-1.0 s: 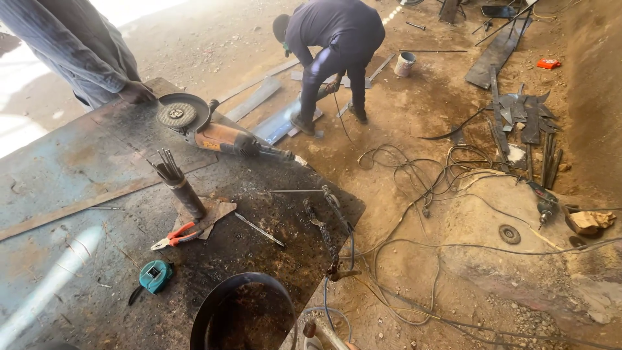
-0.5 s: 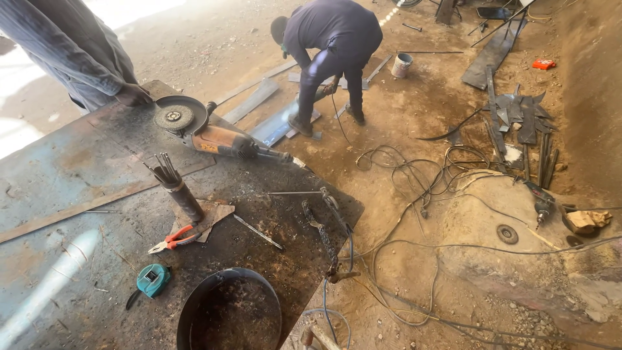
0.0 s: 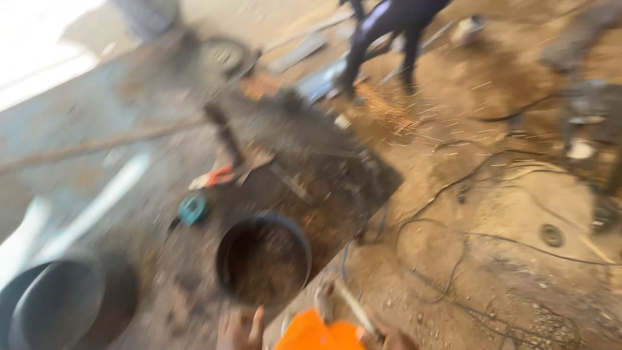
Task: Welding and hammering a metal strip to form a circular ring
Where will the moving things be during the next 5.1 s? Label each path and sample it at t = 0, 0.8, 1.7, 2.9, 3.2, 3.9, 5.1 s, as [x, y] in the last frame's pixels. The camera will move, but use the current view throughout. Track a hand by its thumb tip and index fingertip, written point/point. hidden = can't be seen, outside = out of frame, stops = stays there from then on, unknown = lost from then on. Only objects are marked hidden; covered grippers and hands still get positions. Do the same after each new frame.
dark metal ring: [263, 261] [257, 263] [275, 252] [271, 242] [260, 245] [269, 241] [259, 252]
metal-handled hammer: [352, 306] [359, 310] [350, 220] [367, 292] [361, 252] [352, 191] [333, 255]
left hand: [261, 311]/[253, 319] [270, 300]/[256, 305] [218, 236]/[231, 270] [237, 204]/[234, 239] [217, 212]/[221, 241] [221, 196]/[229, 203] [231, 219]/[225, 249]
right hand: [358, 329]/[365, 310] [362, 331]/[366, 308] [380, 244]/[376, 248] [376, 315]/[380, 304] [385, 283]/[381, 264] [381, 237]/[355, 215] [350, 278]/[352, 287]

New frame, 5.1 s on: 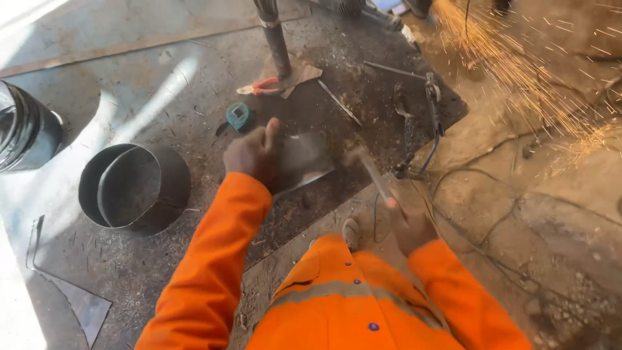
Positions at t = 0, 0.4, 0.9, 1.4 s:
dark metal ring: [301, 160] [303, 160] [301, 164] [304, 173]
metal-handled hammer: [375, 177] [415, 243] [413, 250] [407, 252]
left hand: [277, 121]/[270, 152] [320, 211]/[322, 202] [295, 206]/[289, 209] [295, 215]/[299, 222]
right hand: [389, 200]/[389, 211] [421, 261]/[426, 259] [417, 268]/[425, 266] [408, 265]/[419, 263]

